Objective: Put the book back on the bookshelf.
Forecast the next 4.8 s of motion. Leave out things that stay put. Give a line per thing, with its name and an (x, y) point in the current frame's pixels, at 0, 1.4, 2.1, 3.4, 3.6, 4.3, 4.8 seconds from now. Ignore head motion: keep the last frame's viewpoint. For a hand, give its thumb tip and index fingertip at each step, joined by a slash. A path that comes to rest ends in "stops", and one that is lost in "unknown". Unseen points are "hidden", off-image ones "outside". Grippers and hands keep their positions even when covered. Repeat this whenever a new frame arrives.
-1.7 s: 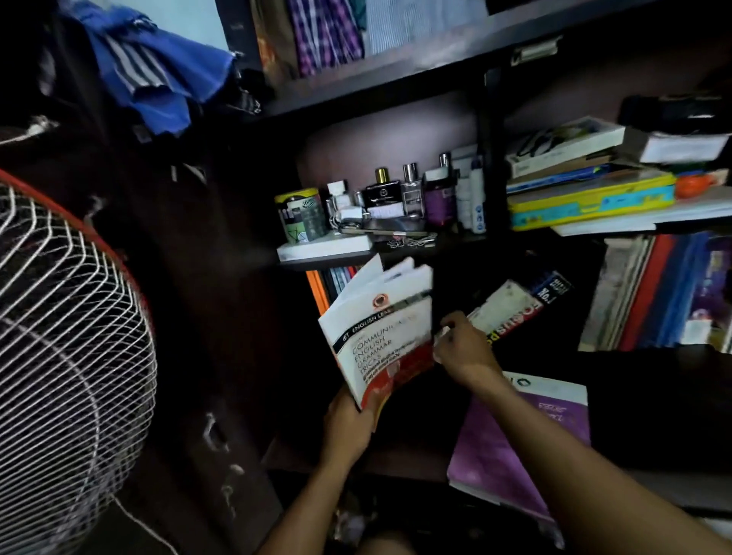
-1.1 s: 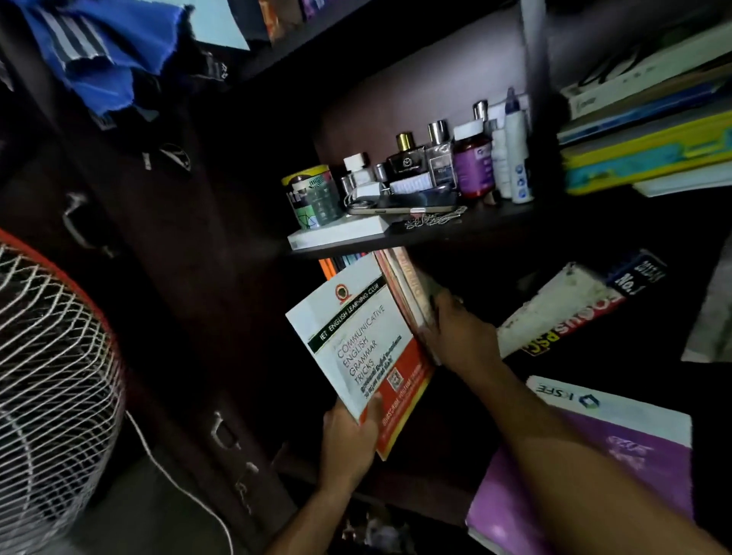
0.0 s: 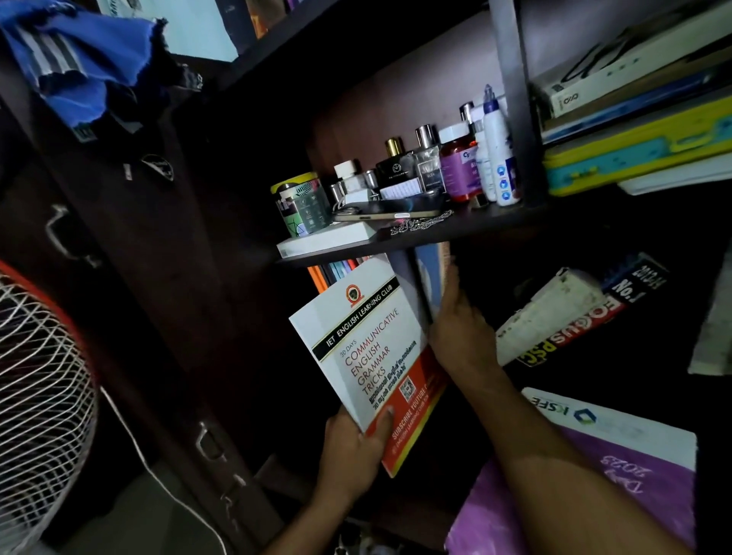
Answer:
white and red English grammar book: (369, 357) (400, 325) hidden hidden hidden hidden hidden
purple and white diary: (589, 481) (589, 481) (589, 481) outside outside outside outside
bunch of thin red, brown and beige books: (432, 280) (437, 283) (395, 305) (416, 324) stops
left hand: (393, 412)/(381, 395) (418, 357)/(401, 335) (451, 380)/(440, 362) outside outside outside (703, 328)/(728, 262)
right hand: (430, 313)/(455, 259) (435, 345)/(424, 310) (428, 340)/(422, 325) outside outside outside outside

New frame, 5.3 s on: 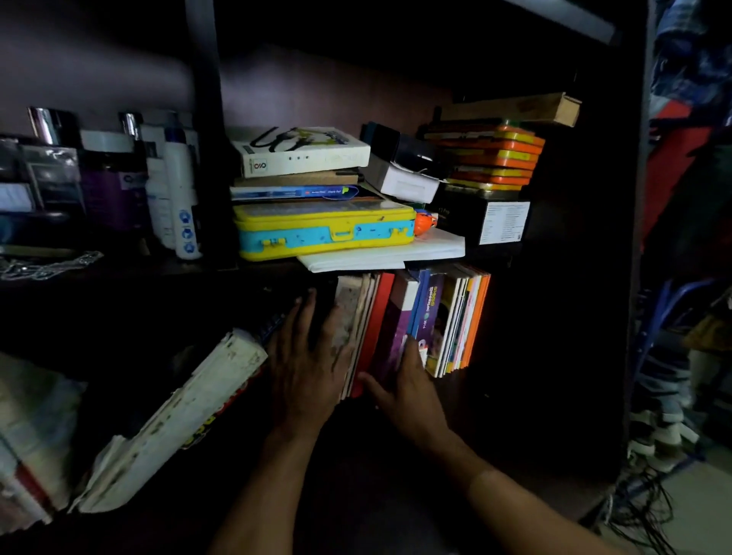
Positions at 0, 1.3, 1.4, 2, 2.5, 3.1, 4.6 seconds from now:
thick worn Focus PSC book: (183, 418) (267, 373) stops
yellow Papergrid notebook: hidden hidden hidden hidden hidden outside (243, 453)
left hand: (346, 338)/(331, 303) (236, 421)/(190, 382) (236, 419)/(195, 388) (268, 445)/(228, 399) outside outside outside
right hand: (361, 370)/(392, 336) (277, 367)/(306, 338) (295, 361)/(310, 332) (431, 464)/(441, 442) outside outside outside

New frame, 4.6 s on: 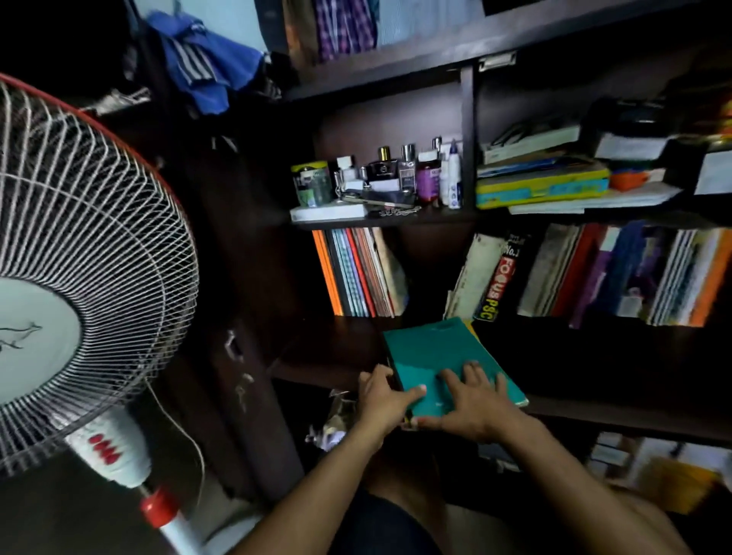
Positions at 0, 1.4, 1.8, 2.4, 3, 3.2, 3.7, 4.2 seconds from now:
teal Papergrid notebook: (446, 360) (283, 295) (288, 281) (295, 286) (321, 285) stops
yellow Papergrid notebook: (471, 330) (448, 371) stops
bunch of thin red, brown and beige books: (376, 271) (376, 271) (376, 271) (383, 254) (388, 267) stops
left hand: (429, 389)/(401, 380) (286, 338)/(265, 323) (296, 320)/(283, 309) (298, 320)/(288, 316) (319, 322)/(311, 320) (322, 317)/(312, 320) (327, 316)/(312, 319) (320, 316)/(311, 318)
right hand: (415, 418)/(438, 370) (369, 358)/(363, 322) (336, 302)/(332, 286) (374, 298)/(353, 282) (365, 318)/(358, 286) (363, 317)/(362, 289) (364, 308)/(359, 284) (366, 321)/(356, 287)

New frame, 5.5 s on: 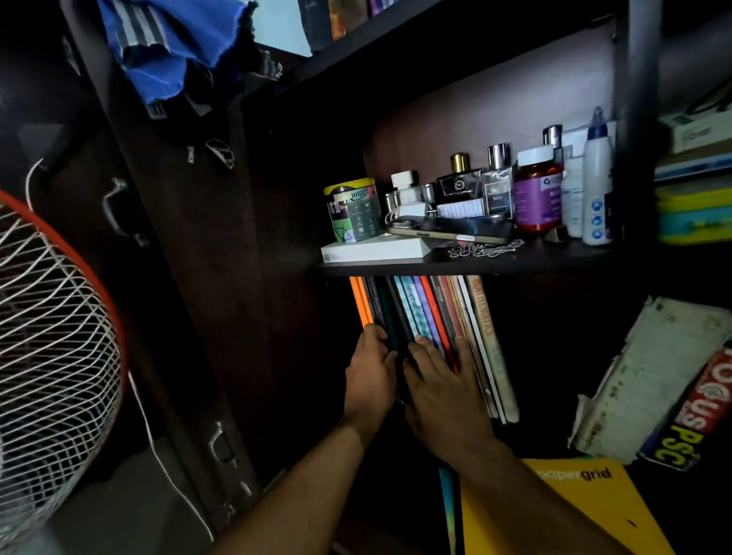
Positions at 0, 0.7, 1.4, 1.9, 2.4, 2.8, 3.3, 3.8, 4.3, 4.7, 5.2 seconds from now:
yellow Papergrid notebook: (572, 507) (572, 507) (451, 488) (370, 368) (340, 373) (342, 378) (356, 373) (387, 332) (395, 322) (400, 326) (400, 326)
Classmate notebook with colorful castle cover: (448, 503) (448, 503) (448, 503) (448, 503) (448, 503) (448, 503) (448, 503) (448, 503) (448, 503) (448, 503) (486, 521)
left hand: (391, 354)/(389, 340) (494, 515)/(456, 442) (375, 406)/(370, 386) (360, 411)/(323, 394) (336, 426)/(295, 406) (344, 433)/(335, 408) (368, 416)/(344, 393) (406, 370)/(385, 349) (388, 341)/(387, 329) (428, 447)/(425, 436) (436, 440)/(421, 432)
right hand: (413, 413)/(412, 362) (414, 366)/(410, 359) (479, 417)/(486, 405) (463, 437)/(450, 395) (400, 416)/(399, 377) (378, 398)/(412, 344) (389, 389)/(412, 339) (397, 378)/(412, 340) (401, 383)/(408, 342) (416, 374)/(411, 364) (410, 399)/(412, 384)

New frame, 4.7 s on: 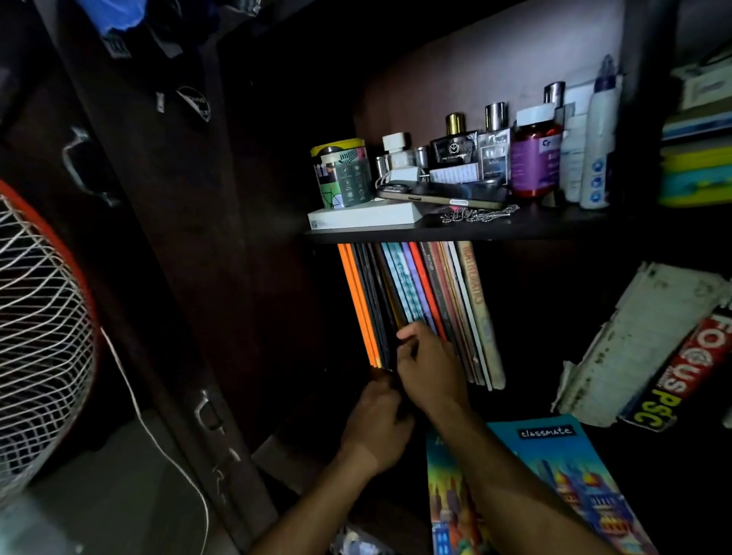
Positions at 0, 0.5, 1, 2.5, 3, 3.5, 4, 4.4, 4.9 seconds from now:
Classmate notebook with colorful castle cover: (532, 492) (471, 480) (454, 452) (324, 333) (329, 340) (372, 359) (392, 347) (396, 340) (406, 324)
bunch of thin red, brown and beige books: (460, 311) (460, 311) (460, 311) (450, 311) (465, 312) (480, 310) (489, 312) (487, 312) (485, 294)
left hand: (415, 413)/(412, 403) (423, 406)/(408, 399) (377, 371)/(370, 366) (320, 372)/(305, 359) (328, 381)/(314, 363) (373, 396)/(356, 372) (393, 380)/(375, 359) (407, 388)/(391, 359) (409, 362)/(396, 351)
right hand: (404, 343)/(400, 332) (399, 367)/(401, 352) (467, 366)/(457, 381) (393, 395)/(417, 335) (410, 371)/(435, 327) (426, 353)/(445, 329) (419, 355)/(443, 323) (417, 356)/(438, 306) (452, 337)/(516, 292)

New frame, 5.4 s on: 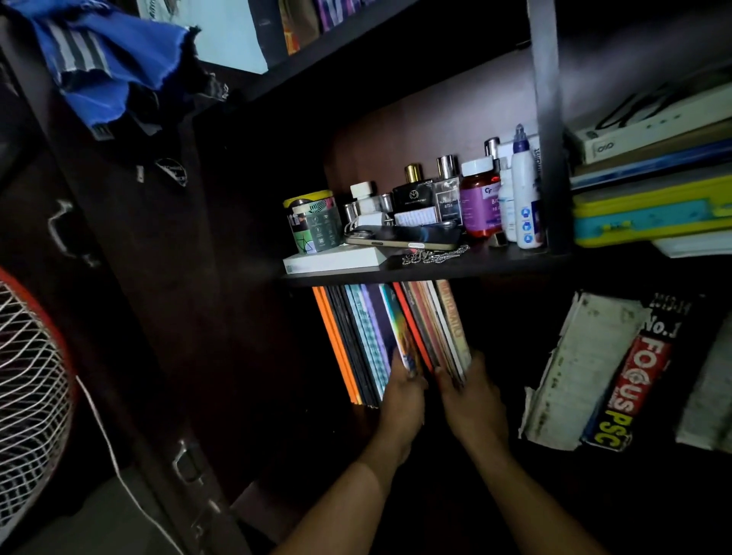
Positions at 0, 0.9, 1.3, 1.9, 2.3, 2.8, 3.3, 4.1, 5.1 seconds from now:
Classmate notebook with colorful castle cover: (398, 326) (391, 323) (385, 322) (391, 321) (400, 322) (397, 323) (382, 349) hidden hidden
bunch of thin red, brown and beige books: (435, 330) (431, 344) (424, 340) (429, 340) (435, 340) (435, 341) (448, 353) hidden hidden
left hand: (419, 378)/(418, 347) (404, 342)/(436, 343) (400, 341)/(412, 339) (402, 341)/(430, 345) (408, 346)/(435, 354) (411, 347)/(423, 353) (458, 440)/(441, 412) unknown
right hand: (439, 367)/(463, 352) (433, 398)/(457, 342) (431, 393)/(453, 340) (431, 391)/(456, 340) (435, 388)/(475, 323) (436, 390)/(487, 330) (466, 468)/(504, 392) unknown

